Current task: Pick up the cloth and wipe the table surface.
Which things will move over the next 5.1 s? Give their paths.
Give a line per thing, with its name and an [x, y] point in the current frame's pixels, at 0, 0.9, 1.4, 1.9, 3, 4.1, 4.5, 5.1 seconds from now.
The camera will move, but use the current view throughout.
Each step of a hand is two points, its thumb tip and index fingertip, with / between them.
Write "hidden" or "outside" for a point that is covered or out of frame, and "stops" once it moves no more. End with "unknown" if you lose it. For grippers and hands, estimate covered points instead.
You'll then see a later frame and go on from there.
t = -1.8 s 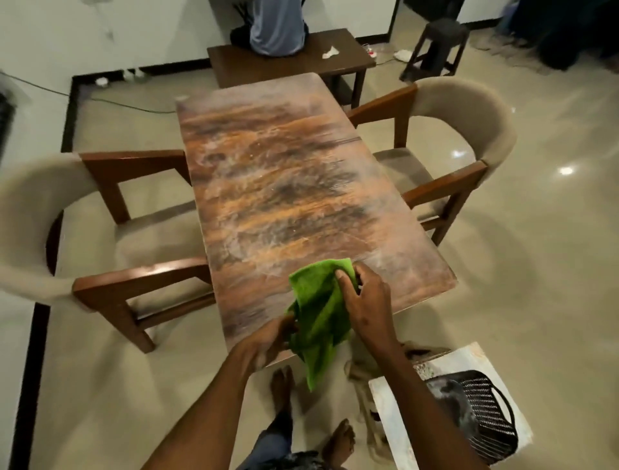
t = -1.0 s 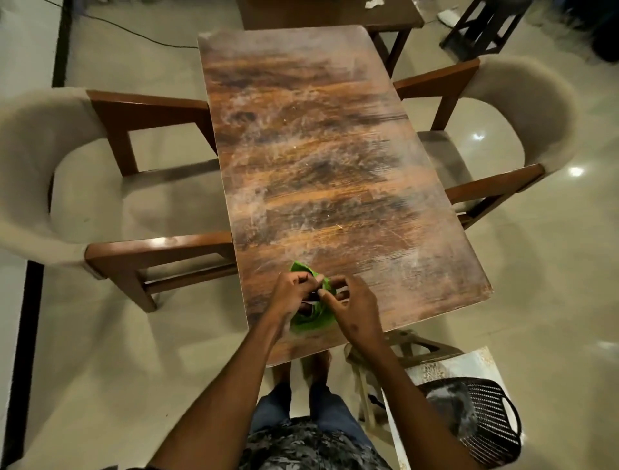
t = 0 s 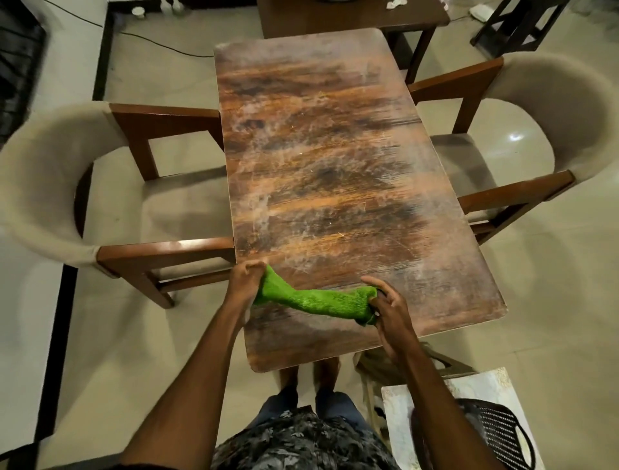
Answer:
green cloth: [319, 300] [302, 306] [300, 295] [301, 316] [279, 329] [298, 316] [254, 264] [313, 261]
left hand: [265, 262]/[266, 265] [258, 276]/[257, 291] [327, 278]/[318, 280] [283, 299]/[284, 293] [241, 321]/[235, 299] [244, 308]/[239, 293] [233, 307]/[225, 296] [273, 297]/[271, 274]
right hand: [369, 299]/[362, 280] [335, 287]/[339, 287] [321, 276]/[306, 283] [308, 298]/[300, 298] [255, 338]/[260, 309] [279, 320]/[287, 294] [238, 271]/[239, 248] [299, 265]/[305, 242]

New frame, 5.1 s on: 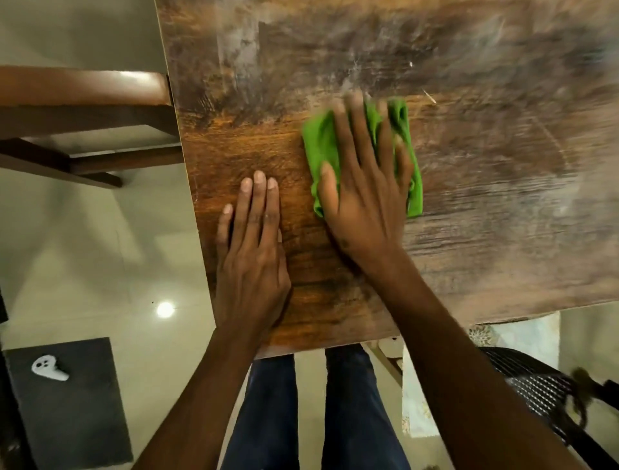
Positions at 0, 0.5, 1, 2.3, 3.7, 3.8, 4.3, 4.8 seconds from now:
green cloth: [363, 160] [305, 315] [406, 236] [346, 278] [308, 296] [311, 294] [504, 250] [428, 185]
left hand: [270, 232]/[265, 182] [255, 227]/[262, 184] [261, 228]/[264, 185] [256, 229]/[257, 188] [260, 236]/[254, 191] [260, 238]/[257, 193] [284, 229]/[267, 183] [250, 225]/[227, 182]
right hand: [330, 166]/[350, 110] [266, 335]/[278, 282] [363, 235]/[403, 188] [305, 291]/[323, 240] [250, 317]/[282, 257] [260, 314]/[280, 257] [465, 244]/[508, 204] [387, 196]/[408, 137]

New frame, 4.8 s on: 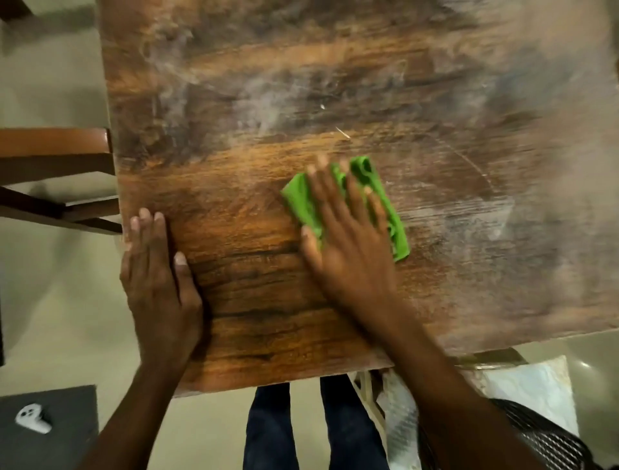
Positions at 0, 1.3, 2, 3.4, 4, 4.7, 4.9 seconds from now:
green cloth: [348, 213] [219, 351] [391, 285] [378, 218] [433, 249] [469, 275] [318, 326]
left hand: [172, 255]/[150, 216] [146, 257]/[149, 222] [303, 238]/[283, 192] [297, 238]/[286, 192] [296, 238]/[285, 192] [291, 236]/[284, 193] [223, 236]/[215, 204]
right hand: [309, 225]/[323, 170] [167, 363]/[187, 313] [353, 298]/[367, 244] [353, 208]/[377, 156] [410, 242]/[428, 194] [448, 265]/[486, 226] [293, 327]/[319, 280]

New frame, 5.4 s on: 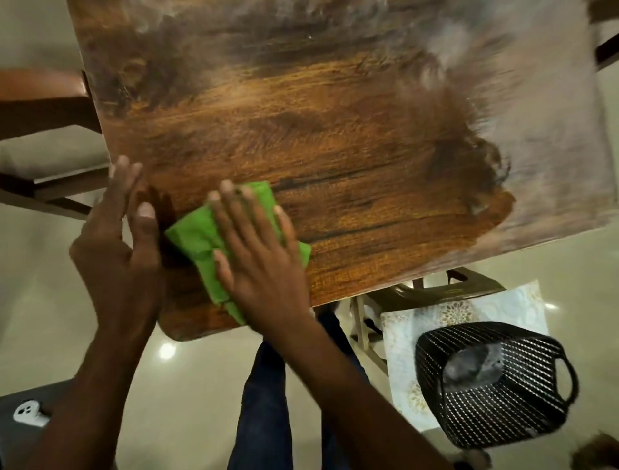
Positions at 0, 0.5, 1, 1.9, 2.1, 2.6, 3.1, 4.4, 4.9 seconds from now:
green cloth: [240, 247] [433, 159] [448, 189] [440, 99] [453, 108] [462, 103] [501, 197] [505, 127] [522, 204]
left hand: [139, 200]/[127, 162] [357, 187]/[341, 136] [381, 131]/[365, 78] [385, 133]/[370, 78] [386, 135]/[371, 80] [387, 134]/[370, 79] [386, 133]/[369, 80] [385, 139]/[367, 87] [383, 141]/[364, 91]
right hand: [220, 250]/[225, 198] [423, 144]/[445, 99] [443, 169]/[461, 122] [446, 75]/[464, 26] [464, 88]/[484, 40] [472, 80]/[494, 33] [508, 174]/[529, 134] [523, 110]/[542, 67] [538, 186]/[556, 146]

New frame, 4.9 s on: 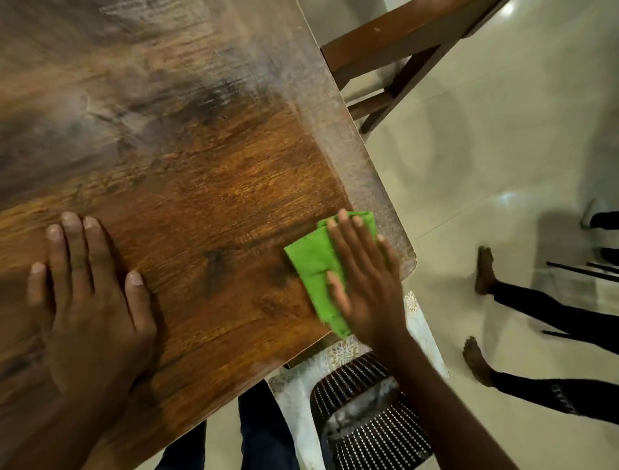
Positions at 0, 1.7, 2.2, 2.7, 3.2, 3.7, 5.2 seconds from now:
green cloth: [339, 268] [255, 274] [286, 280] stops
left hand: [134, 276]/[89, 225] [146, 315]/[115, 270] unknown
right hand: [329, 267]/[338, 222] [237, 277]/[256, 221] unknown

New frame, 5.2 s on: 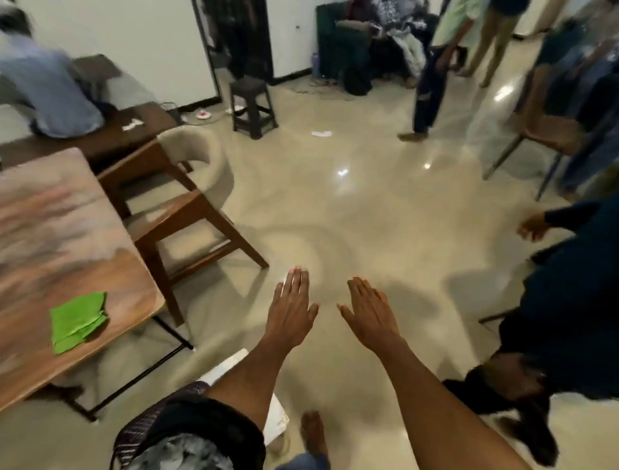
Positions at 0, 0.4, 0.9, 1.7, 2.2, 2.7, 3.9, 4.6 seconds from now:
green cloth: [77, 321] [77, 321] [77, 321] [77, 321] [77, 321] [77, 321] outside [117, 293]
left hand: [317, 300]/[303, 270] [255, 252]/[231, 234] [221, 218]/[191, 212] [123, 205]/[97, 215] [37, 213]/outside [39, 247]/[6, 270] [106, 324]/[88, 345] [87, 314]/[67, 330]
right hand: [340, 300]/[351, 278] [276, 243]/[280, 228] [247, 213]/[243, 203] [130, 187]/[121, 185] [63, 209]/[40, 196] [49, 245]/[24, 246] outside [122, 293]/[95, 302]

